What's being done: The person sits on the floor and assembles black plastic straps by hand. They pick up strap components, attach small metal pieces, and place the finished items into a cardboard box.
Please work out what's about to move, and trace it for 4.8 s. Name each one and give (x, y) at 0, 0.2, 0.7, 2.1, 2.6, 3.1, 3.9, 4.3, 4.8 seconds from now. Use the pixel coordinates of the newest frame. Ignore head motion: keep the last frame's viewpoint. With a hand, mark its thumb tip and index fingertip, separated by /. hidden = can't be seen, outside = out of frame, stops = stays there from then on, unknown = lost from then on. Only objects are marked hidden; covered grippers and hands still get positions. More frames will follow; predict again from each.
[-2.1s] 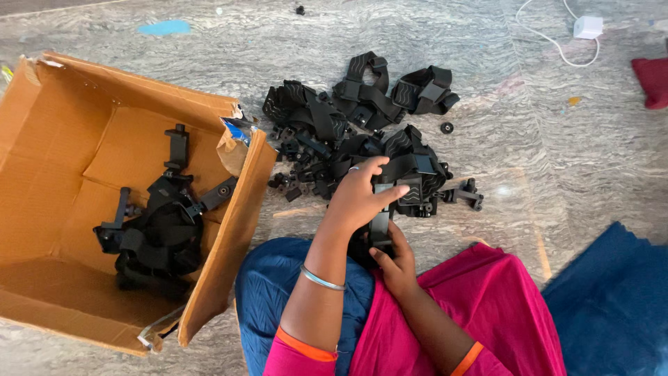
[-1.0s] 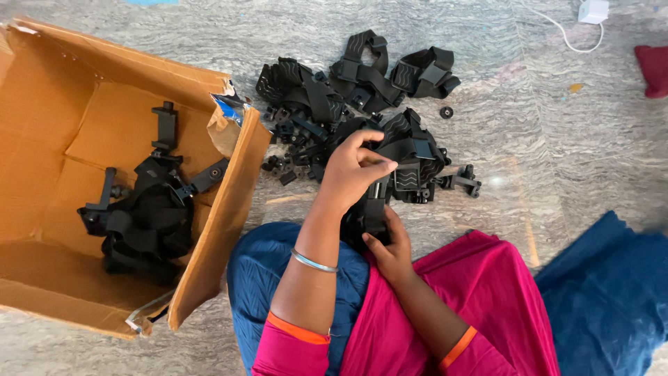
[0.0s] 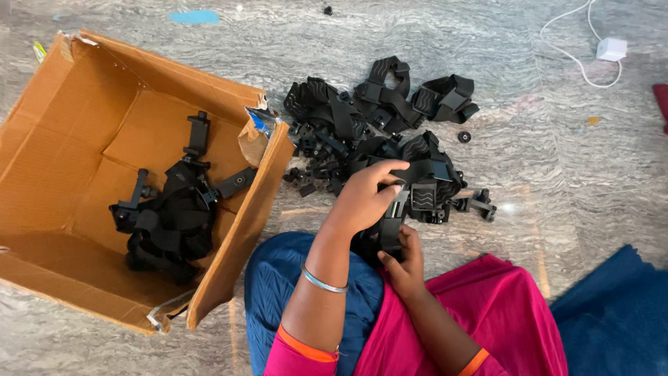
black head strap with phone clamp base: (385, 238) (380, 241) (382, 242) (384, 239) (382, 236) (379, 236) (389, 236) (400, 235) (423, 220)
black clamp jaw with metal screw: (398, 198) (390, 202) (390, 204) (391, 200) (387, 196) (385, 196) (399, 195) (412, 189) (455, 185)
left hand: (397, 190)/(403, 168) (405, 177)/(383, 169) (399, 189)/(387, 175) (406, 182)/(395, 161) (400, 178)/(381, 161) (400, 180)/(385, 167) (407, 178)/(389, 142) (424, 195)/(395, 174) (442, 214)/(436, 199)
right hand: (381, 254)/(395, 227) (376, 256)/(389, 230) (377, 256)/(390, 232) (378, 252)/(392, 228) (379, 251)/(392, 228) (377, 252)/(392, 229) (385, 251)/(400, 227) (394, 248)/(411, 225) (506, 215)/(516, 200)

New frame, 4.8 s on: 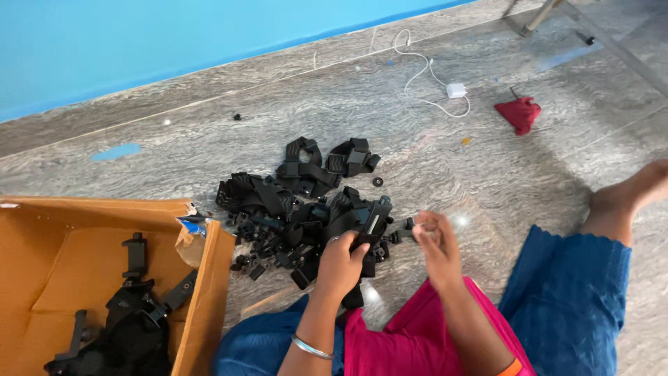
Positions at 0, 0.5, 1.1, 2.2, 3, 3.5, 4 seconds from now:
black head strap with phone clamp base: (355, 256) (357, 264) (355, 259) (351, 260) (349, 260) (315, 246) (322, 247)
left hand: (367, 244)/(359, 234) (367, 253)/(363, 231) (366, 252)/(365, 229) (358, 249)/(358, 226) (361, 244)/(365, 221) (309, 219)/(301, 206) (316, 221)/(313, 212)
right hand: (415, 228)/(418, 213) (393, 203)/(391, 199) (388, 200)/(395, 208) (383, 203)/(382, 200) (385, 197)/(386, 194) (379, 214)/(386, 202) (381, 233)/(379, 212)

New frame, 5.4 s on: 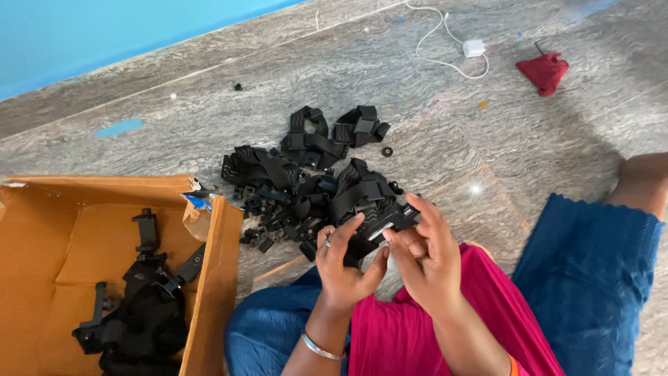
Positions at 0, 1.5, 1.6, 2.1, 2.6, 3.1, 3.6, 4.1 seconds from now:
black head strap with phone clamp base: (355, 247) (343, 247) (343, 246) (342, 246) (353, 245) (363, 245) (365, 248) (368, 257)
black clamp jaw with metal screw: (392, 221) (395, 220) (395, 228) (395, 222) (404, 219) (420, 225) (452, 230) (421, 234)
left hand: (383, 247)/(360, 218) (380, 238)/(366, 219) (375, 236)/(363, 217) (380, 238)/(358, 222) (385, 241)/(367, 225) (396, 244)/(377, 221) (392, 254)/(367, 229) (402, 259)/(376, 239)
right hand: (391, 238)/(413, 199) (389, 238)/(423, 201) (388, 240)/(426, 207) (390, 242)/(421, 204) (400, 237)/(430, 202) (412, 238)/(449, 206) (448, 244)/(489, 206) (416, 252)/(446, 208)

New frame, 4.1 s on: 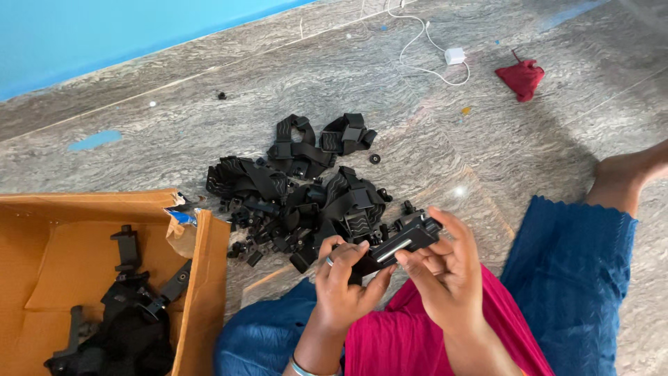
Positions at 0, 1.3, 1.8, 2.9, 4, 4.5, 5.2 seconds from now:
black head strap with phone clamp base: (358, 264) (343, 256) (339, 254) (331, 252) (336, 253) (336, 241) (343, 268)
black clamp jaw with metal screw: (409, 239) (395, 234) (386, 226) (378, 221) (382, 224) (365, 211) (333, 234)
left hand: (392, 265)/(365, 246) (382, 254)/(362, 239) (373, 248)/(355, 237) (368, 241)/(350, 229) (376, 246)/(352, 230) (341, 230)/(340, 219) (336, 208)/(320, 205)
right hand: (405, 257)/(433, 212) (420, 223)/(427, 215) (416, 218)/(405, 198) (393, 198)/(416, 212) (412, 192)/(409, 195) (388, 219)/(395, 188) (343, 284)/(351, 247)

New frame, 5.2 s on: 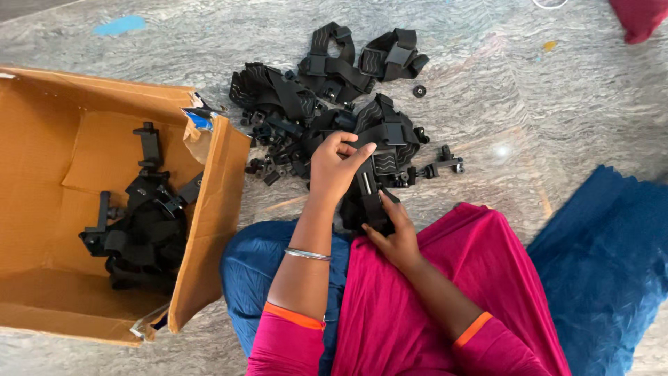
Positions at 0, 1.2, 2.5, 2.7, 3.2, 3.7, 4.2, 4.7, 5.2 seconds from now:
black head strap with phone clamp base: (369, 212) (375, 221) (535, 287) (517, 279) (443, 244) (377, 220) stops
black clamp jaw with metal screw: (365, 175) (376, 181) (483, 234) (471, 223) (400, 199) (373, 180) stops
left hand: (373, 147)/(356, 140) (377, 153)/(380, 138) (455, 205)/(451, 192) (435, 206)/(428, 183) (377, 188)/(378, 176) (374, 164)/(366, 161) (374, 156)/(360, 147) (369, 155)/(353, 144) (372, 156)/(354, 144)
right hand: (366, 228)/(382, 192) (372, 231)/(391, 198) (537, 318)/(540, 250) (518, 305)/(520, 242) (442, 267)/(446, 212) (372, 230)/(388, 198) stops

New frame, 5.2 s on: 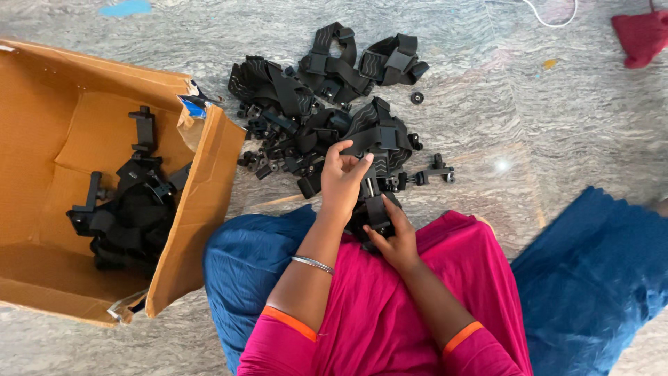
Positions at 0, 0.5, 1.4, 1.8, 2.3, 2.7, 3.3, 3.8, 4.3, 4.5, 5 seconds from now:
left hand: (369, 157)/(353, 144) (372, 156)/(362, 144) (372, 156)/(365, 147) (366, 156)/(361, 141) (376, 159)/(361, 144) (371, 156)/(360, 143) (373, 160)/(358, 147) (373, 158)/(368, 152) (370, 158)/(359, 147) stops

